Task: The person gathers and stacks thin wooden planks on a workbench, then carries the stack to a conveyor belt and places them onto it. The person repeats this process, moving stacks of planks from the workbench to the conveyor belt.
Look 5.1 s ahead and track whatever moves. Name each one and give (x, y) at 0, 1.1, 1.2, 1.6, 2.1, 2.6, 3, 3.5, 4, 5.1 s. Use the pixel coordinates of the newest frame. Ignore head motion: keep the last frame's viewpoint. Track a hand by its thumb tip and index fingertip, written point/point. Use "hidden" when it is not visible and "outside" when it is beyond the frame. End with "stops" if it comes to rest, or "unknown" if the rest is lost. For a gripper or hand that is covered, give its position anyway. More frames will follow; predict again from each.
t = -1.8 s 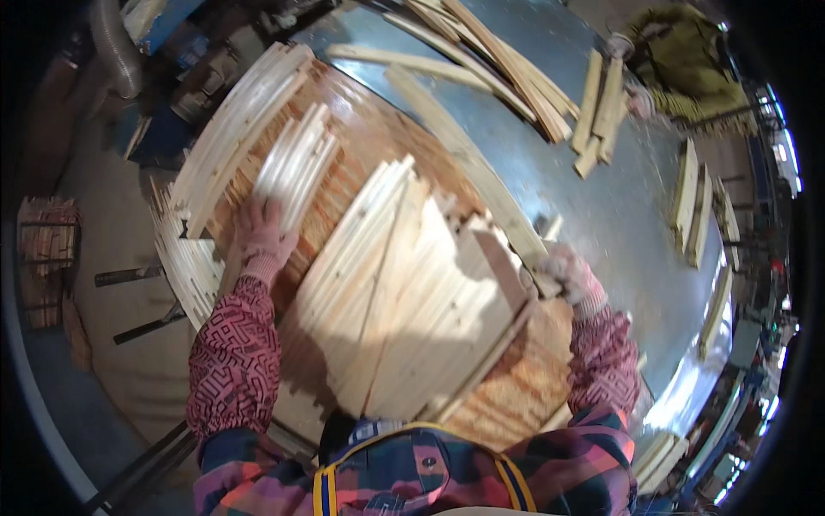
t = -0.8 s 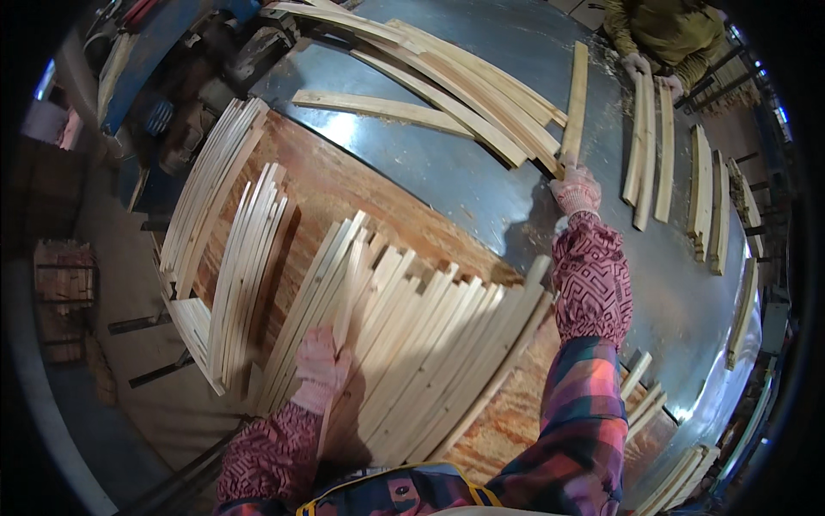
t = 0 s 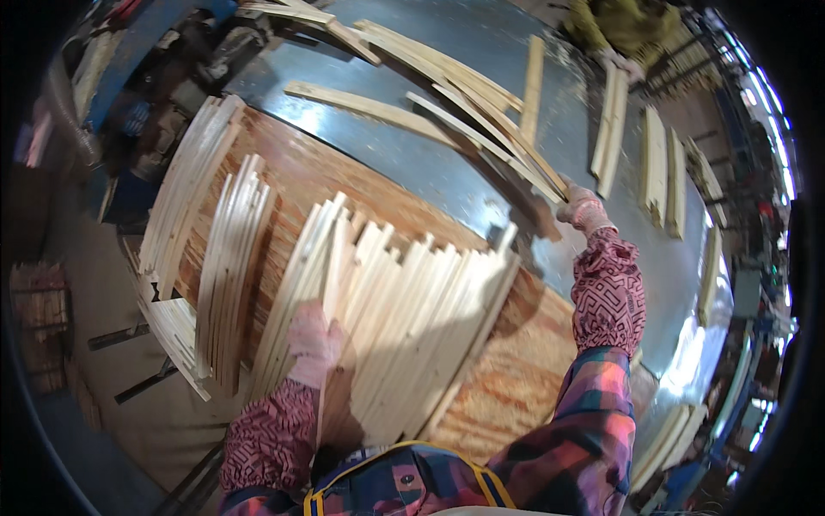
curved pale wooden slat: (374, 110) (374, 110) (374, 110) (374, 110) (374, 110) (374, 110) (372, 113) (323, 152) (262, 227) (257, 261)
broad pale wooden slat: (487, 142) (489, 373) (487, 367) (419, 350) (455, 303) (319, 260) (261, 261) hidden hidden hidden
pair of pale wooden slats: (505, 133) (503, 365) (485, 351) (468, 353) (461, 382) hidden hidden hidden hidden hidden
long curved wooden slat: hidden hidden hidden hidden hidden (534, 164) (534, 164) (534, 164) (463, 88) (486, 357)
left hand: (336, 325)/(320, 303) (477, 415)/(482, 399) (464, 417)/(473, 399) (415, 399)/(417, 387) (336, 399)/(327, 380) (323, 360)/(299, 318) (251, 326)/(222, 290) (294, 206)/(280, 160) (252, 293)/(232, 268) (332, 341)/(306, 306)
right hand: (559, 214)/(563, 174) (472, 414)/(466, 407) (445, 396)/(446, 394) (422, 420)/(437, 415) (507, 365)/(507, 349) (318, 333)/(287, 313) (450, 173)/(456, 148) (428, 164)/(422, 150) (503, 140)/(510, 133) (462, 390)/(479, 379)

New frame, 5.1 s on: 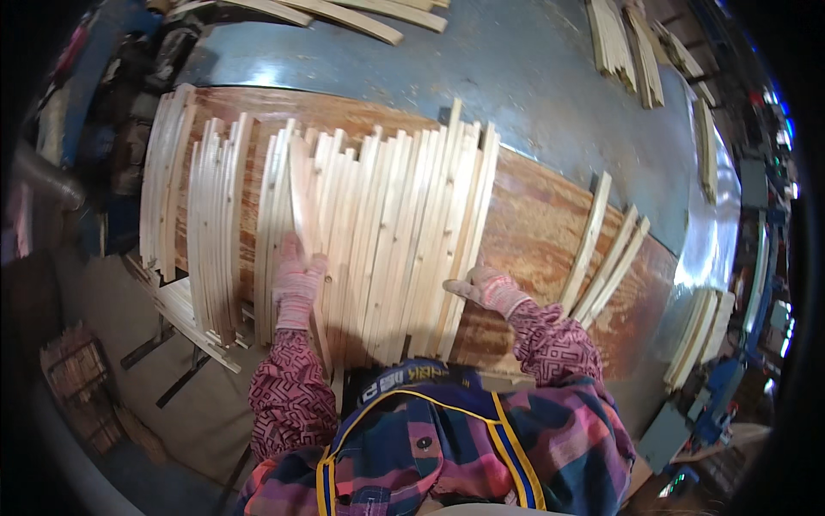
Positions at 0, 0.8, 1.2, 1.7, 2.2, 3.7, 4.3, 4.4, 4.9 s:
tan wooden slat: hidden (325, 25) (373, 4) (526, 221) (487, 272) (183, 329) (175, 319) hidden hidden
pale wooden slat: hidden (351, 27) (386, 6) (546, 231) (546, 287) hidden hidden hidden (492, 244)
left hand: (318, 259)/(288, 233) (325, 270)/(300, 245) (325, 257)/(298, 231) (444, 273)/(432, 239) (468, 285)/(485, 288) (203, 343)/(204, 344) (205, 329)/(204, 329) (194, 328)/(189, 325) (279, 315)/(257, 298)
right hand: (459, 280)/(477, 268) (359, 27)/(369, 3) (445, 68)/(436, 49) (530, 278)/(509, 274) (532, 327)/(512, 308) (365, 296)/(369, 281) (342, 308)/(360, 286) (395, 310)/(414, 293) (495, 266)/(506, 266)

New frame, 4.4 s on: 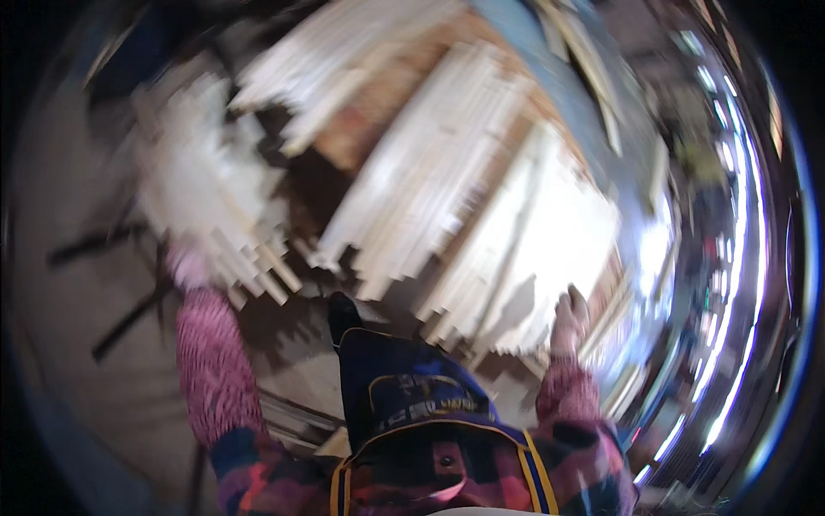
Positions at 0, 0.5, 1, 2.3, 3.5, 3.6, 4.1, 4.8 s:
pale wooden slat: hidden (579, 275) (592, 270) (596, 275) hidden hidden hidden hidden
yellowish wooden slat: hidden hidden (595, 58) (630, 260) (623, 286) (624, 288) (594, 228) (452, 133)
pale wooden slat: hidden hidden hidden (628, 232) (603, 303) (605, 308) (570, 277) (576, 279)
flat pale wooden slat: hidden hidden hidden (635, 278) (603, 324) stops
left hand: (200, 244)/(191, 236) (464, 274)/(455, 245) (497, 234)/(480, 200) (583, 292)/(577, 265) (600, 287)/(596, 305) (605, 285)/(608, 305) (564, 280)/(546, 253) (402, 212)/(410, 167)
right hand: (567, 298)/(573, 289) (571, 290)/(565, 293) (604, 234)/(603, 230) (592, 313)/(603, 304) (579, 337)/(583, 331) (582, 338)/(588, 330) (548, 328)/(552, 314) (550, 329)/(552, 320)

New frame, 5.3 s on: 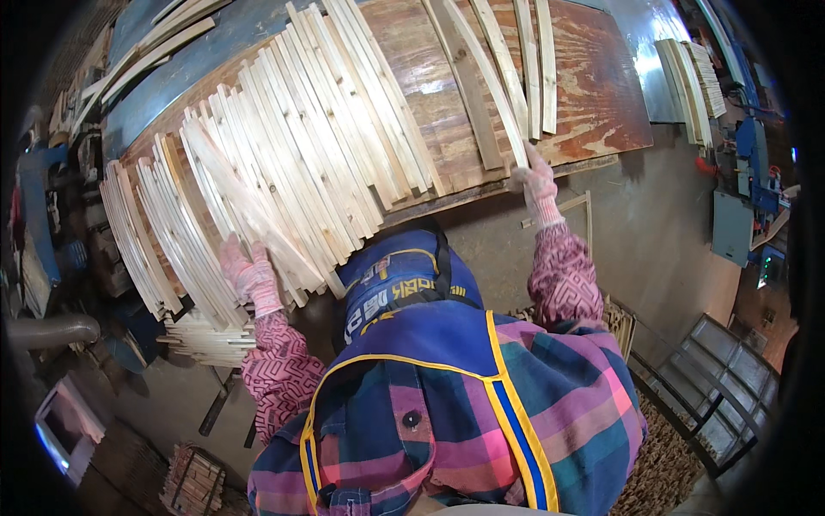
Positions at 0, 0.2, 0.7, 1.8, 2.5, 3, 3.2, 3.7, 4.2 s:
flat pale wooden slat: (490, 77) (473, 62) (485, 82) (422, 72) (404, 68) hidden hidden hidden hidden
tan curved wooden slat: hidden hidden hidden hidden (151, 67) (145, 74) (141, 78) (206, 92) (255, 104)
curved pale wooden slats: hidden hidden hidden hidden hidden hidden hidden (224, 11) (209, 3)
left hand: (256, 245)/(230, 234) (287, 221)/(259, 207) (358, 177)/(331, 158) (285, 236)/(273, 217) (279, 247)/(264, 250) (278, 241)/(255, 250) (192, 182)/(165, 179) (179, 155)/(168, 145) (253, 167)/(238, 167)
right hand: (511, 172)/(518, 145) (479, 153)/(509, 124) (503, 142)/(484, 144) (451, 134)/(456, 122) (400, 52)/(398, 39) (205, 63)/(205, 47) (203, 69)/(209, 59) outside outside

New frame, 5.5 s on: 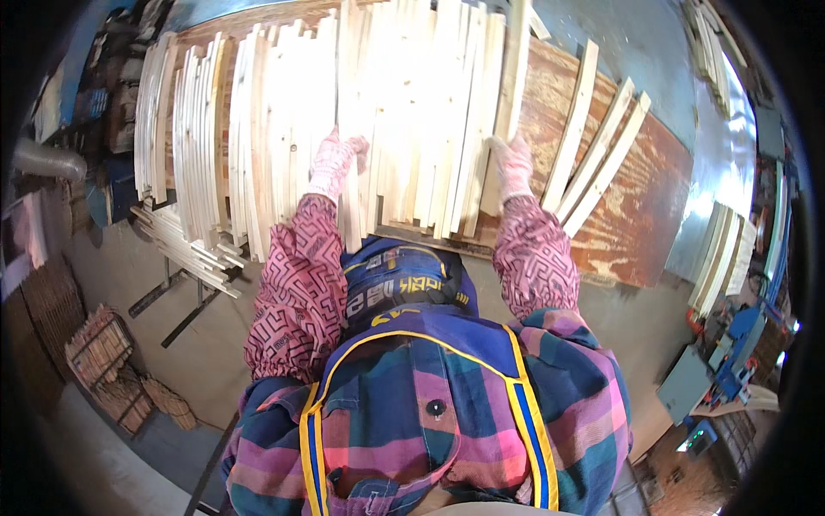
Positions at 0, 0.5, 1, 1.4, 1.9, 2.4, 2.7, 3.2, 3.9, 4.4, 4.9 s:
wide bundle of pale slats: hidden hidden hidden hidden (404, 129) (404, 129) (404, 129) (412, 122) (431, 130) (462, 53) (507, 74)
pinkish wooden slat: (262, 148) (262, 148) (262, 148) (262, 148) (262, 148) (187, 176) stops
tan curved wooden slat: (348, 116) (160, 282) (189, 269) (181, 257) hidden hidden hidden hidden hidden hidden hidden
curved pale wooden slats: (509, 90) hidden hidden hidden (479, 112) (479, 112) hidden hidden hidden hidden hidden
left hand: (359, 143)/(356, 140) (186, 277)/(185, 277) (203, 274)/(206, 278) (196, 270)/(199, 275) (240, 174)/(223, 156) (197, 186)/(180, 184) (242, 212)/(230, 207) (355, 257)/(339, 260) (368, 116)/(348, 106) (303, 19)/outside (376, 34)/(377, 2)
right hand: (488, 138)/(499, 131) (511, 155)/(514, 137) (433, 126)/(447, 112) (449, 137)/(468, 127) (530, 114)/(544, 110) (531, 133)/(536, 128) (518, 138)/(523, 135) (497, 123)/(505, 121) (488, 110)/(501, 91) (654, 81)/(633, 64) (597, 113)/(600, 89)

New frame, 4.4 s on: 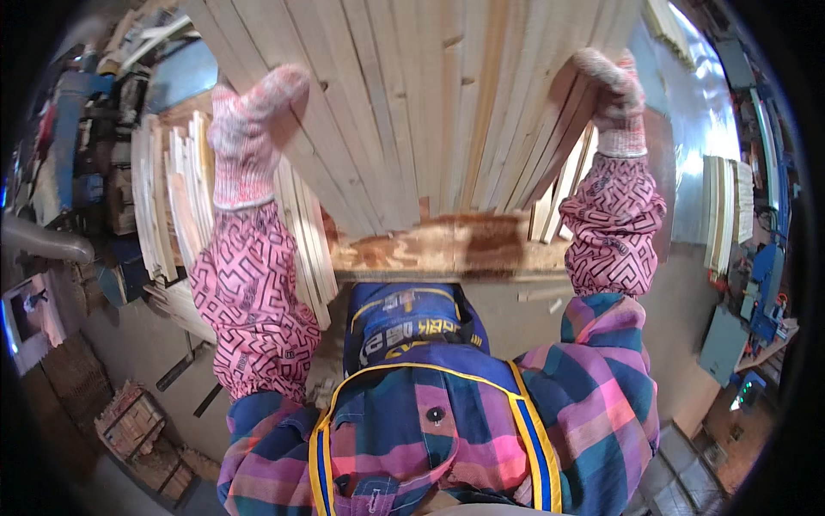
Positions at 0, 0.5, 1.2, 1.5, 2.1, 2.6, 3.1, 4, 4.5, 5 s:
wide bundle of pale slats: (425, 90) (473, 99) (431, 184) (460, 193) (464, 170) stops
smaller bundle of pale slats: (299, 239) (299, 239) (299, 239) (299, 239) (299, 239) (299, 239) (299, 239) (206, 179) (206, 69) (326, 182)
pair of narrow pale slats: hidden hidden (346, 267) (346, 267) (353, 207) (322, 204) (302, 202) hidden hidden hidden
narrow pale wooden slat: hidden hidden hidden hidden (408, 195) (343, 145) hidden hidden hidden hidden
left hand: (272, 88)/(277, 61) (342, 90)/(336, 58) (354, 197)/(352, 190) (406, 223)/(379, 198) (398, 290)/(377, 246) (347, 229)/(343, 190) (225, 207)/(210, 202) (194, 171)/(162, 169) (137, 145)/(155, 97) (267, 237)/(267, 211)
right hand: (608, 67)/(585, 57) (565, 114)/(564, 90) (507, 218)/(518, 212) (532, 227)/(548, 220) (402, 231)/(416, 207) (417, 217)/(408, 194) (332, 187)/(340, 163) (251, 156)/(299, 111) (333, 56)/(354, 24) (393, 224)/(387, 193)

